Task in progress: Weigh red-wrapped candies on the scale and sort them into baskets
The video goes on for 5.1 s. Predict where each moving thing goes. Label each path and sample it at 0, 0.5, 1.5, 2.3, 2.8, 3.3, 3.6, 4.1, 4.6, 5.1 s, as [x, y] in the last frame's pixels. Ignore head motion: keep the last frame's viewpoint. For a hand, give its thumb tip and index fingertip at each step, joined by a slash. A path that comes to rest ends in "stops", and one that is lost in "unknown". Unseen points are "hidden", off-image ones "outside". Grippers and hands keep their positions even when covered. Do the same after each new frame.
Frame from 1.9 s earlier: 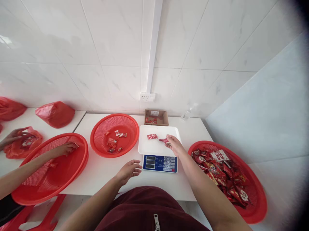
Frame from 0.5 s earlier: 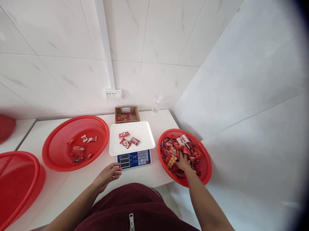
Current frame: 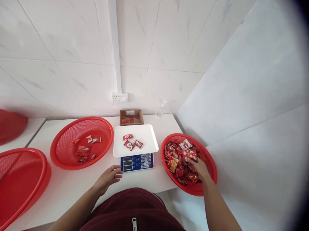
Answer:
red flower-print candy: [190, 155] [156, 157] [125, 145] stops
red candy with oval logo: hidden hidden [144, 164] [117, 176] [117, 171] [116, 174] [117, 173] [116, 174] [111, 177] [100, 181]
left hand: [123, 168]/[122, 167] [135, 167]/[136, 161] [134, 156]/[135, 153] [122, 175]/[119, 174] [118, 171]/[118, 169] [118, 166]/[119, 167] [119, 166]/[120, 166] [119, 166]/[120, 166] [112, 169]/[112, 170] [101, 172]/[101, 172]
right hand: [188, 158]/[187, 157] [157, 161]/[155, 158] [144, 164]/[144, 162] [176, 158]/[177, 152] [178, 165]/[178, 170] [184, 156]/[180, 154] [194, 167]/[193, 167] [168, 153]/[167, 150] [159, 147]/[158, 143] [125, 149]/[125, 139]

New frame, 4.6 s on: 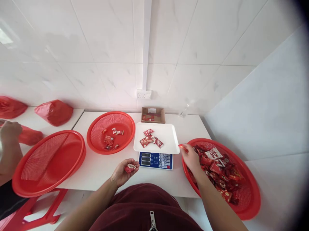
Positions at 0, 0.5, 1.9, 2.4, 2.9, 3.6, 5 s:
red plastic mesh basket: [111, 132] [111, 132] [111, 132] [111, 132] [111, 132] [67, 166] [61, 152]
red plastic mesh basket: [49, 163] [49, 163] [49, 163] [49, 163] [51, 162] [90, 118] [109, 138]
red and white patterned candy: [148, 132] [148, 132] [148, 132] [148, 132] [148, 132] [147, 131] [114, 133]
red flower-print candy: [145, 142] [145, 142] [145, 142] [145, 142] [145, 142] [146, 139] [103, 139]
red candy with oval logo: [131, 167] [122, 168] [185, 176] hidden hidden hidden hidden
small orange-red candy: [182, 146] hidden [117, 136] stops
left hand: [133, 160]/[133, 161] [124, 161]/[124, 161] [135, 175]/[139, 162] [113, 153]/[109, 145] [95, 141]/[82, 136] [81, 140]/[91, 136] [114, 162]/[120, 156]
right hand: [181, 149]/[180, 145] [144, 145]/[145, 134] [181, 168]/[187, 163] [178, 159]/[186, 151] [158, 149]/[161, 141] [144, 138]/[147, 130] [156, 144]/[153, 141]

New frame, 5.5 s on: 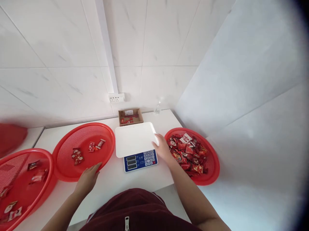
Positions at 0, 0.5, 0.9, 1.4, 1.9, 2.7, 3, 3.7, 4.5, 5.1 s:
large red and gold candy packet: hidden hidden hidden hidden [162, 139] [143, 145] [139, 146] stops
red candy with white picture: hidden hidden hidden hidden [163, 131] [128, 138] stops
dark red wrapped candy: hidden hidden hidden hidden [159, 141] [126, 149] stops
dark red wrapped candy: hidden hidden hidden hidden hidden [124, 150] [126, 146] [109, 172] [113, 173] [111, 175]
left hand: [99, 172]/[102, 165] [109, 166]/[109, 158] [114, 171]/[114, 163] [114, 174]/[116, 167] [119, 167]/[123, 161] [122, 152]/[126, 147] [125, 146]/[126, 145] [114, 168]/[112, 168] [118, 170]/[116, 171] [116, 172]/[114, 172]
right hand: [147, 143]/[147, 134] [176, 154]/[176, 150] [167, 148]/[168, 143] [177, 142]/[177, 141] [158, 133]/[159, 132] [142, 137]/[142, 133] [141, 145]/[140, 140] [174, 158]/[174, 155] [173, 152]/[171, 152] [145, 135]/[144, 136]

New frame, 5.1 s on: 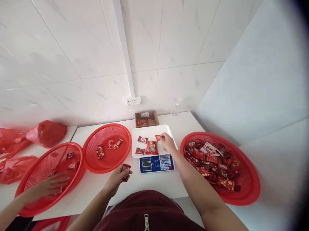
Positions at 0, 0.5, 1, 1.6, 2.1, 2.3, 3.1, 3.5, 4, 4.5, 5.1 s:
red plastic mesh basket: [50, 178] [50, 178] [50, 178] [50, 178] [50, 178] [50, 178] [50, 178] [43, 183] [44, 178] [61, 156] [104, 143]
red plastic mesh basket: [107, 148] [107, 148] [107, 148] [107, 148] [107, 148] [107, 148] [107, 148] [107, 148] [108, 158] [103, 178] [42, 193]
dark red wrapped candy: [126, 171] [124, 172] [123, 172] [124, 171] [142, 172] [158, 170] hidden hidden hidden hidden hidden
small orange-red candy: [158, 137] [148, 136] [147, 136] [150, 136] stops
left hand: [130, 169]/[129, 170] [129, 169]/[127, 170] [127, 170]/[126, 169] [129, 170]/[128, 170] [146, 178]/[144, 163] [139, 171]/[137, 158] [98, 165]/[86, 161] [90, 163]/[77, 165] [87, 159]/[82, 158] [82, 163]/[85, 153] [81, 161]/[85, 153]
right hand: [160, 137]/[159, 137] [167, 148]/[164, 144] [149, 140]/[148, 138] [137, 148]/[139, 140] [142, 172]/[140, 165] [161, 165]/[159, 164] [184, 168]/[186, 162] [184, 168]/[186, 162] [185, 169]/[186, 163] [185, 169]/[187, 163] [182, 167]/[185, 158]

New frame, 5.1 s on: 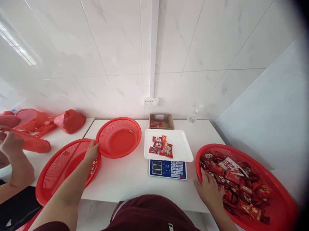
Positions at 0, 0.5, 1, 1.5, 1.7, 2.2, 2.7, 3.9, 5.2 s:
red plastic mesh basket: [68, 172] [74, 159] stops
large red and gold candy packet: [167, 150] [163, 146] [160, 142] [136, 138] [127, 144] stops
small orange-red candy: [164, 139] [164, 139] [164, 139] [164, 139] [164, 139] [164, 139] [154, 137] hidden hidden
left hand: [96, 150]/[100, 143] [133, 159]/[134, 152] [132, 161]/[134, 156] [131, 162]/[133, 157] [130, 162]/[133, 156] [129, 157]/[132, 154] [128, 156]/[132, 153] [141, 159]/[142, 154] [145, 165]/[146, 161]
right hand: [197, 177]/[201, 169] [150, 151]/[153, 140] [159, 143]/[158, 139] [141, 126]/[144, 123] [148, 139]/[148, 132] [144, 137]/[144, 129] [157, 139]/[154, 138] [218, 195]/[219, 178] [218, 170]/[218, 163]

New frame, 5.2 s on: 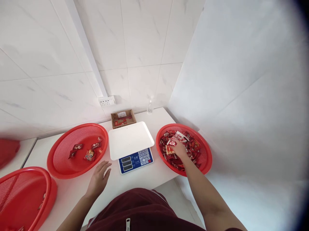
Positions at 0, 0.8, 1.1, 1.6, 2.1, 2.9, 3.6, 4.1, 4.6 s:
red candy packet with lettering: hidden hidden [175, 140] [128, 133] stops
red and white wrapped candies: [171, 142] [174, 142] [176, 142] [138, 140] [133, 142] [124, 144] [115, 162] [114, 165] [114, 165]
left hand: [110, 169]/[112, 165] [111, 170]/[113, 166] [110, 171]/[113, 167] [105, 172]/[108, 163] [116, 155]/[118, 150] [126, 144]/[127, 144] [118, 160]/[116, 159] [117, 162]/[117, 162] [117, 163]/[116, 162]
right hand: [172, 146]/[171, 140] [171, 158]/[172, 157] [169, 143]/[170, 141] [134, 140]/[135, 136] [135, 146]/[132, 140] [179, 158]/[180, 154] [183, 151]/[183, 151] [175, 158]/[174, 153] [162, 149]/[161, 149]

